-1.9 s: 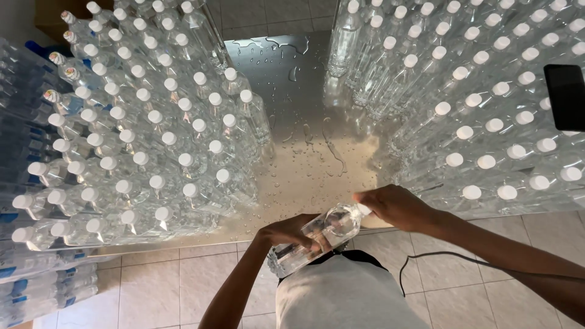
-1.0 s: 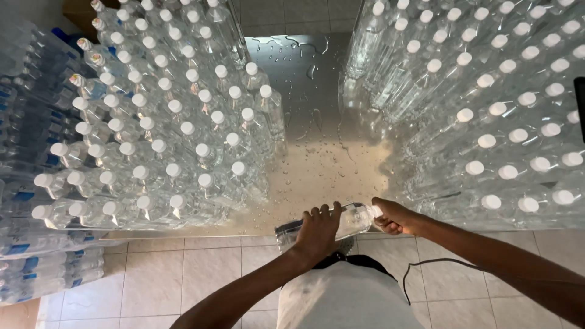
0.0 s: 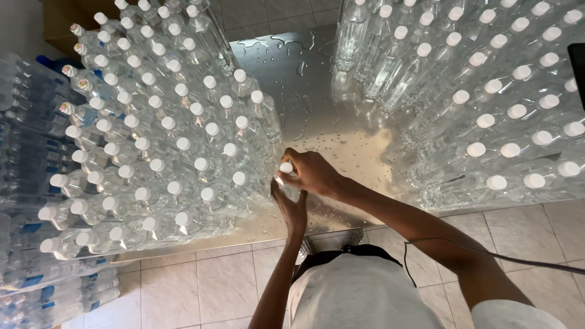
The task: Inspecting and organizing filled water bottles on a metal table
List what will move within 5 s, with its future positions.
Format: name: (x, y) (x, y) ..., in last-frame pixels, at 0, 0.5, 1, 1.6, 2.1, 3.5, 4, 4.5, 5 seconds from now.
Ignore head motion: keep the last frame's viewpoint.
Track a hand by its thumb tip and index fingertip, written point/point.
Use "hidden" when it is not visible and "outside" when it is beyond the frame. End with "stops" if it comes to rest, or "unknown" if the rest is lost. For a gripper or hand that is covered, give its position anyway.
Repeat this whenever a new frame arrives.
clear water bottle with white cap: (290, 184) (270, 164) stops
clear water bottle with white cap: (432, 120) (432, 120) (416, 130) (345, 215) (334, 244) (269, 230) (236, 223) stops
clear water bottle with white cap: (446, 164) (446, 164) (446, 164) (446, 164) (446, 164) (446, 164) (446, 164) (453, 170) (362, 211)
left hand: (305, 187)/(273, 179) (303, 189)/(283, 175) (340, 204)/(333, 189) (328, 236)/(346, 207) (346, 271)/(354, 231) (288, 235)/(258, 214) (254, 230)/(228, 238) (323, 225)/(320, 220) (350, 228)/(355, 177)
right hand: (281, 174)/(283, 164) (335, 131)/(332, 117) (412, 108)/(433, 96) (354, 178)/(357, 168) (372, 191)/(391, 206) (265, 230)/(268, 218) (268, 206)/(266, 194) (448, 148)/(468, 149) (378, 204)/(381, 194)

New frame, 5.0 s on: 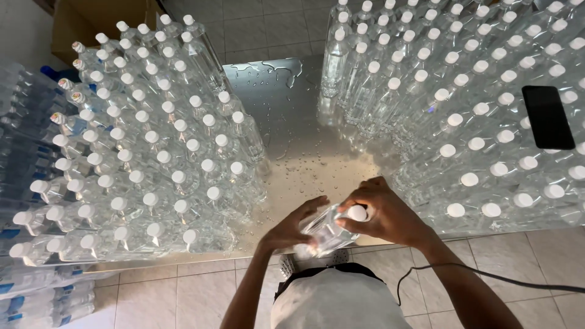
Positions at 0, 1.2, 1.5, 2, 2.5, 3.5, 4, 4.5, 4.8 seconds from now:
clear water bottle with white cap: (329, 230) (300, 253) (294, 260) (295, 283) (296, 245) (244, 224) stops
clear water bottle with white cap: (432, 213) (432, 213) (432, 213) (432, 213) (432, 213) (432, 213) (424, 217) (388, 240) (379, 251)
left hand: (316, 246)/(328, 197) (299, 259)/(310, 239) (287, 275)/(318, 258) (292, 280)/(310, 255) (298, 260)/(304, 227) (266, 223)/(241, 232) (269, 232)/(251, 244) (398, 270)/(383, 217) (386, 277)/(387, 241)
right hand: (342, 224)/(345, 214) (332, 208)/(334, 207) (332, 222)/(328, 198) (342, 257)/(345, 249) (333, 225)/(343, 245) (378, 201)/(383, 198) (426, 211)/(440, 213) (427, 226)/(420, 203) (429, 240)/(425, 223)

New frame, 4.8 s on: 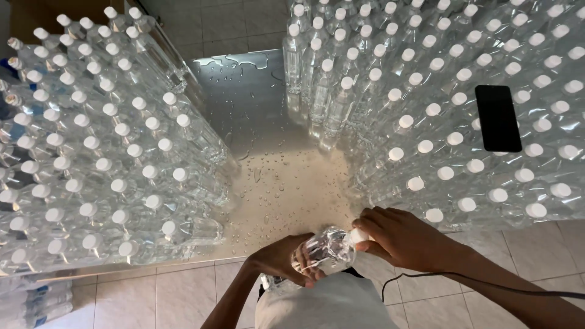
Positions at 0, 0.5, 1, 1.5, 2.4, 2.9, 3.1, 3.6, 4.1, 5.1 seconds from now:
clear water bottle with white cap: (315, 257) (276, 254) (256, 273) (292, 240) (209, 158) stops
clear water bottle with white cap: (391, 194) (391, 194) (391, 194) (391, 194) (391, 194) (391, 199) (351, 204) (276, 215) (276, 211) (264, 228)
left hand: (314, 286)/(326, 246) (275, 281)/(297, 243) (242, 293)/(282, 255) (297, 265)/(288, 228) (275, 207)/(246, 189) (294, 207)/(283, 185) (309, 217)/(301, 191) (260, 219)/(296, 213) (284, 209)/(287, 202) (264, 248)/(281, 219)
right hand: (359, 248)/(358, 230) (328, 244)/(319, 216) (287, 268)/(306, 249) (343, 227)/(345, 215) (194, 159)/(202, 140) (390, 181)/(412, 182) (349, 201)/(358, 191) (298, 151)/(300, 144) (324, 189)/(319, 183) (298, 195)/(290, 185)

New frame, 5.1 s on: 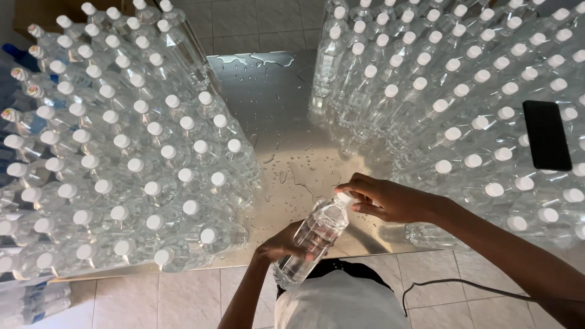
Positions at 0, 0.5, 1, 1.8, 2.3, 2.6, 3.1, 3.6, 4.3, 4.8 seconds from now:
clear water bottle with white cap: (314, 240) (314, 276) (306, 220) (240, 211) stops
clear water bottle with white cap: (477, 227) (477, 227) (477, 227) (477, 227) (412, 235) (348, 240) (303, 215) (314, 213) (321, 234) (320, 252)
left hand: (307, 259)/(319, 229) (304, 278)/(336, 264) (312, 235)/(304, 202) (265, 220)/(261, 210) (371, 264)/(365, 216) (353, 259)/(361, 231) (306, 206)/(313, 207) (322, 205)/(322, 207) (325, 248)/(331, 217) (317, 268)/(333, 247)
right hand: (354, 207)/(342, 195) (361, 264)/(359, 237) (335, 193)/(341, 207) (416, 200)/(429, 197) (409, 241)/(425, 240) (368, 201)/(369, 191) (353, 176)/(350, 176) (362, 187)/(357, 184) (360, 196)/(346, 181) (358, 199)/(381, 221)

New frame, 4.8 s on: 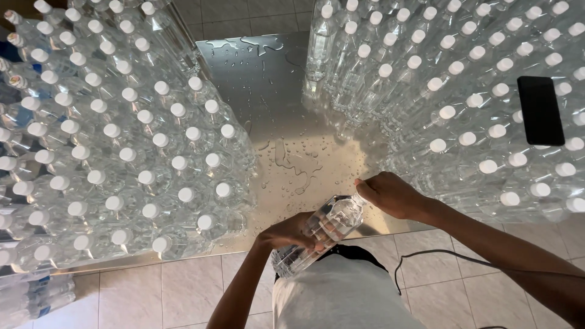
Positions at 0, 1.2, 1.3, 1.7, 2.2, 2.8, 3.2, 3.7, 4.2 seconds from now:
clear water bottle with white cap: (320, 235) (290, 168) (280, 150) (253, 120) stops
clear water bottle with white cap: (412, 164) (412, 164) (412, 164) (412, 164) (415, 163) (342, 223) (318, 206) (328, 194) (325, 211)
left hand: (317, 250)/(332, 229) (304, 183)/(270, 160) (296, 195)/(267, 171) (300, 226)/(287, 208) (329, 211)/(318, 195) (340, 244)/(353, 208) (324, 192)/(327, 196) (336, 184)/(337, 185) (332, 223)/(334, 196)
right hand: (356, 180)/(379, 202) (277, 149)/(286, 143) (262, 133)/(272, 126) (227, 105)/(240, 101) (420, 149)/(440, 149) (366, 185)/(365, 173) (366, 169)/(363, 158) (374, 183)/(368, 177) (363, 172)/(350, 154)

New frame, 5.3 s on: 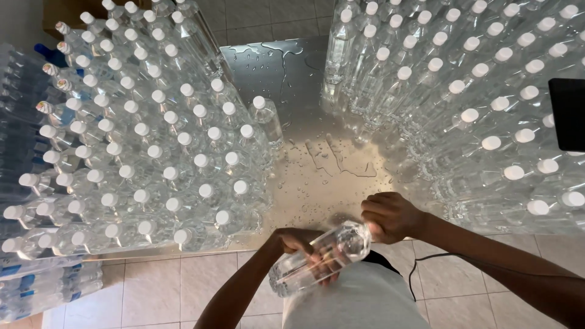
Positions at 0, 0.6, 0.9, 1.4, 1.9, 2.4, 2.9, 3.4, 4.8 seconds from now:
clear water bottle with white cap: (322, 258) (314, 193) (275, 180) (272, 169) stops
clear water bottle with white cap: (458, 160) (458, 160) (458, 160) (458, 160) (437, 174) (357, 206) (352, 184) (356, 178) (320, 238)
left hand: (319, 263)/(340, 240) (325, 210)/(301, 180) (286, 197)/(287, 189) (307, 188)/(298, 181) (372, 223)/(366, 193) (337, 213)/(359, 200) (349, 177)/(350, 178) (352, 173)/(350, 171) (323, 253)/(343, 225)
right hand: (371, 229)/(371, 223) (318, 182)/(322, 174) (257, 173)/(263, 165) (475, 141)/(502, 149) (433, 175)/(446, 169) (377, 152)/(380, 144) (403, 189)/(400, 181) (401, 186)/(396, 178) (382, 219)/(371, 200)

